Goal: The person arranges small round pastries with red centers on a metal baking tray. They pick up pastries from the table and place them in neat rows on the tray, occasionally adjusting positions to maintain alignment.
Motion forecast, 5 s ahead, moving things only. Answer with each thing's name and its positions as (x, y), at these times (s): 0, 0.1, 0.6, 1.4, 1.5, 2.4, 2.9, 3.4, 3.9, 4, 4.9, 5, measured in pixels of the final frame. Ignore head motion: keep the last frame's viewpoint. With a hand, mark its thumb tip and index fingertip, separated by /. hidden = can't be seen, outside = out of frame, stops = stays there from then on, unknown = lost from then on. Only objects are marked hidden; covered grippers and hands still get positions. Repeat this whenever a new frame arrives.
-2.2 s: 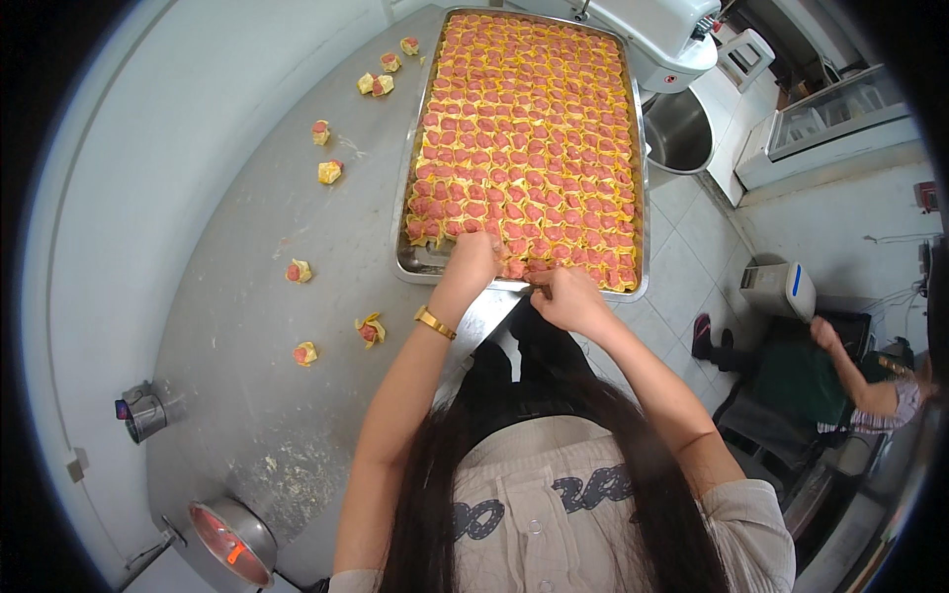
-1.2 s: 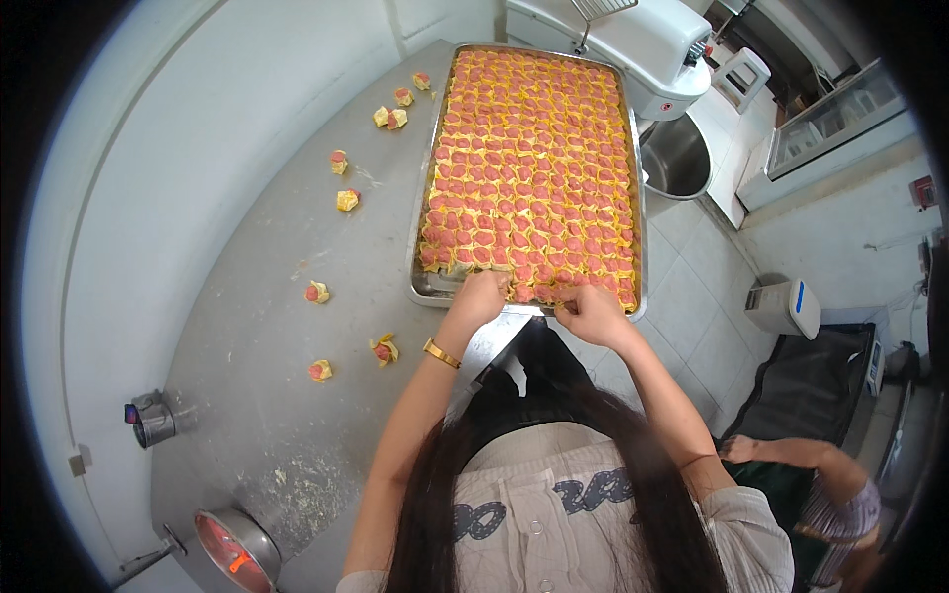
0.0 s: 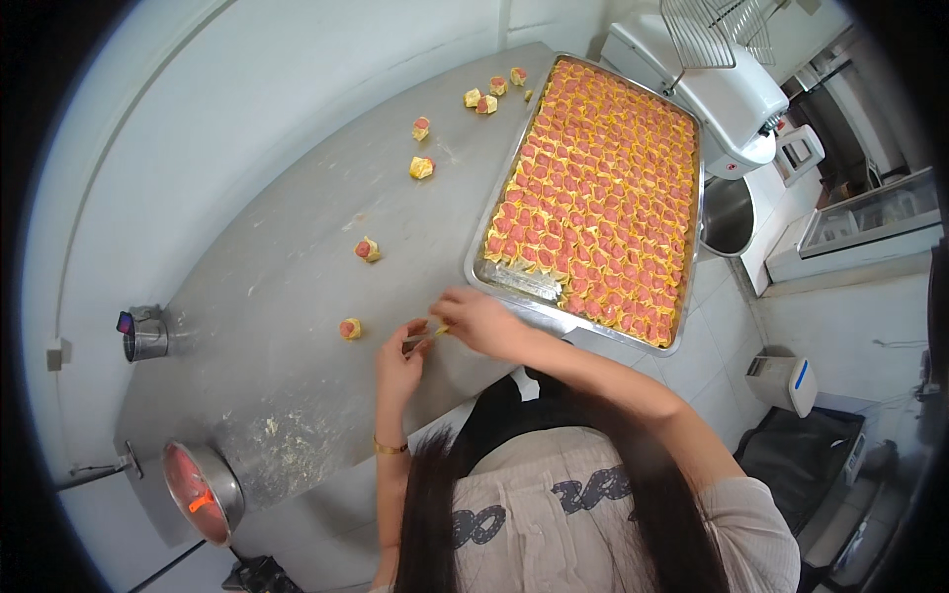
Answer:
loosely wrapped yellow pastry with red center: (429, 332) (513, 291) (540, 276) hidden hidden hidden hidden hidden (549, 278) (549, 278) hidden hidden
yellow pastry with red center: (351, 328) (351, 328) (351, 328) (351, 328) (351, 328) (510, 272) (475, 285) (529, 277) (529, 275) hidden hidden hidden
left hand: (426, 339)/(422, 322) (449, 323)/(443, 302) (540, 295)/(528, 280) (399, 303)/(358, 283) (366, 329)/(318, 313) (514, 287)/(506, 262) (484, 298)/(473, 276) (526, 289)/(524, 268) (532, 296)/(523, 273) (538, 295)/(526, 271) (522, 281)/(515, 275) (519, 279)/(514, 274)
right hand: (450, 327)/(433, 309) (510, 304)/(502, 282) (553, 285)/(550, 268) (554, 288)/(547, 277) (555, 289)/(548, 278) (547, 298)/(545, 293) (554, 292)/(555, 287) (561, 289)/(548, 283) (561, 283)/(545, 263) (563, 284)/(551, 260) (547, 286)/(542, 277) (546, 290)/(540, 285)

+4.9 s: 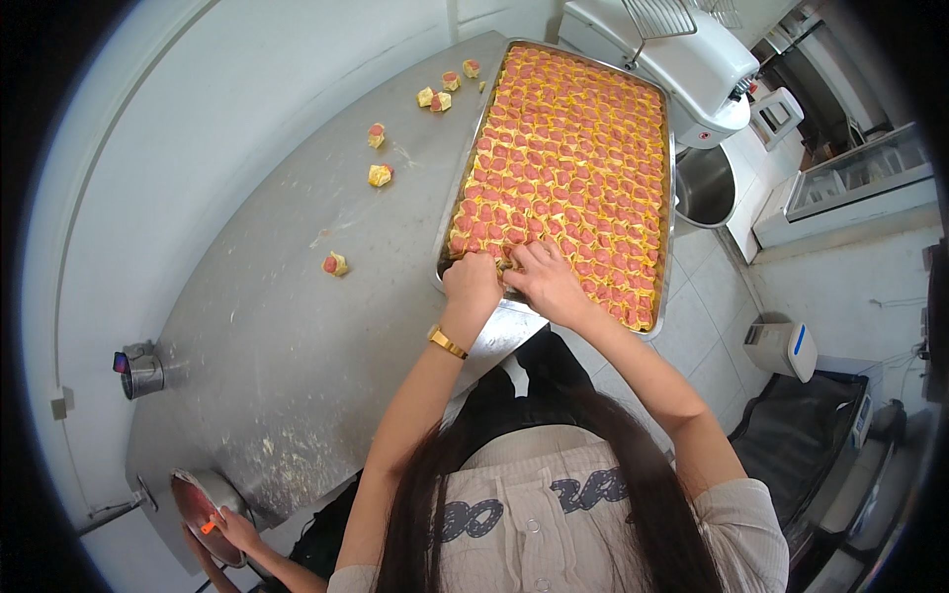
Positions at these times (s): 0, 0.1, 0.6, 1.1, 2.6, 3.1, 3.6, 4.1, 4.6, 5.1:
metal baking tray of pastries: (565, 178) (565, 178) (565, 178) (565, 178) (566, 181) (546, 200) (541, 215) (554, 218) (519, 205) (519, 205)
loosely wrapped yellow pastry with red center: hidden hidden hidden hidden (426, 292) (385, 265) (367, 262) (362, 217) (343, 239) (348, 337)
left hand: (493, 282)/(486, 277) (490, 280)/(485, 275) (490, 280)/(481, 269) (522, 312)/(511, 307) (404, 288)/(424, 271) (356, 272)/(375, 250) (343, 273)/(359, 250) (341, 224)/(355, 208) (332, 256)/(338, 231) (355, 352)/(334, 331)
right hand: (518, 284)/(512, 276) (517, 289)/(511, 284) (517, 283)/(516, 277) (534, 289)/(525, 285) (675, 238)/(682, 242) (629, 291)/(619, 294) (685, 226)/(671, 235) (676, 247)/(667, 250) (561, 188)/(550, 189) (423, 219)/(417, 223)

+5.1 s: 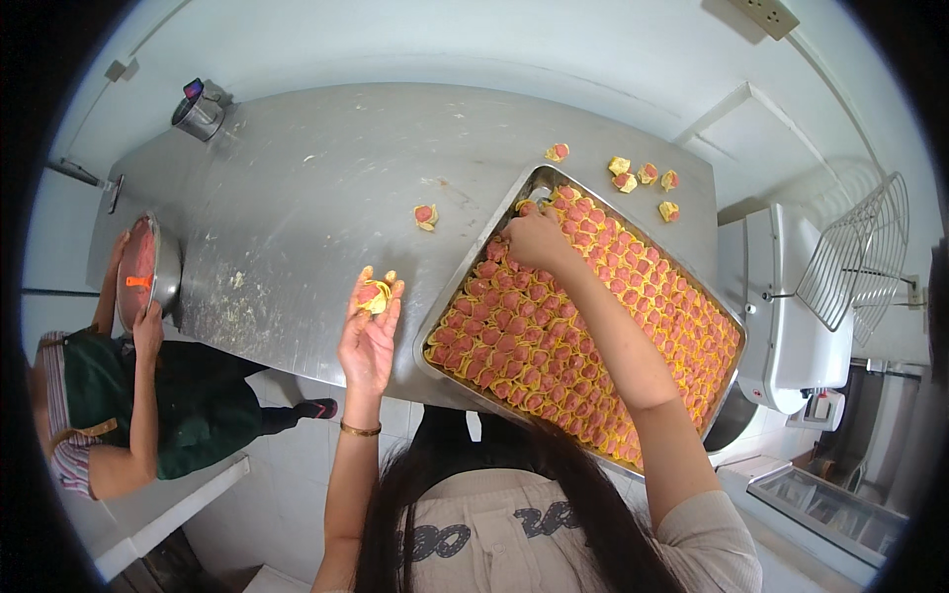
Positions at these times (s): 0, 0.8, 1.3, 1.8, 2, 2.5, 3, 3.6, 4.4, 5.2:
loosely wrapped yellow pastry with red center: (372, 296) (448, 256) (517, 220) (520, 239) (519, 239) hidden hidden hidden hidden hidden
yellow pastry with red center: (528, 209) (528, 209) (528, 209) (528, 209) (528, 209) (528, 209) (528, 209) (528, 209) (525, 214) (512, 234)
left hand: (366, 309)/(367, 270) (427, 265)/(439, 235) (460, 243)/(470, 219) (416, 281)/(427, 265) (414, 288)/(425, 271) (471, 255)/(475, 242) (491, 232)/(497, 229) (503, 239)/(508, 236) (512, 249)/(511, 250) (471, 237)/(476, 229)
right hand: (515, 248)/(508, 244) (463, 273)/(440, 233) (518, 237)/(501, 214) (527, 244)/(511, 237) (540, 248)/(517, 242) (541, 244)/(513, 240) (542, 246)/(512, 248) (546, 254)/(520, 249) (525, 220)/(528, 214) (528, 234)/(507, 224)

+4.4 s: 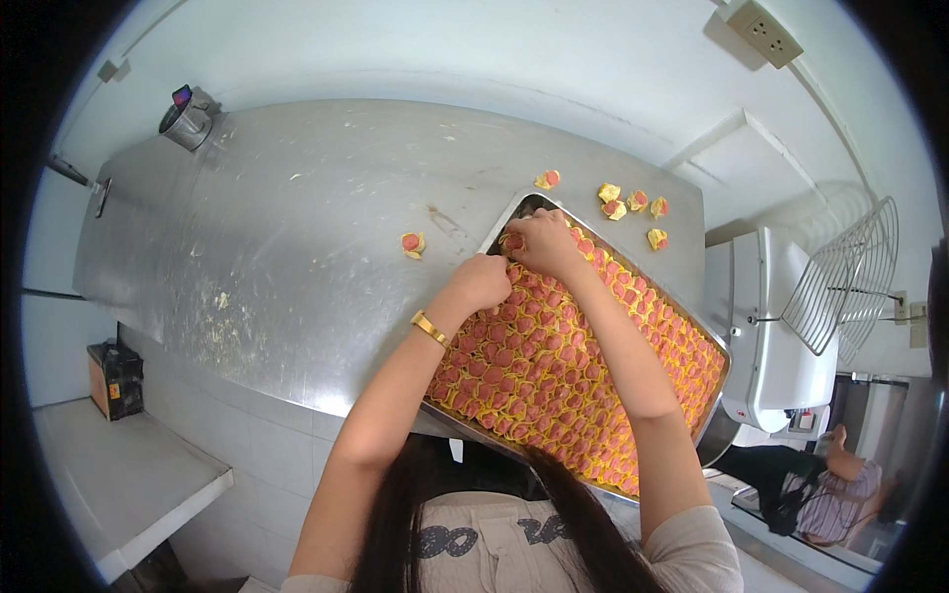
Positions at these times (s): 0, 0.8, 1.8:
yellow pastry with red center: (513, 242) (499, 262) (496, 264)
left hand: (499, 277)/(498, 278) (459, 268)/(464, 259) (373, 319)/(379, 305)
right hand: (513, 248)/(515, 241) (515, 262)/(494, 251) (515, 263)/(495, 257)

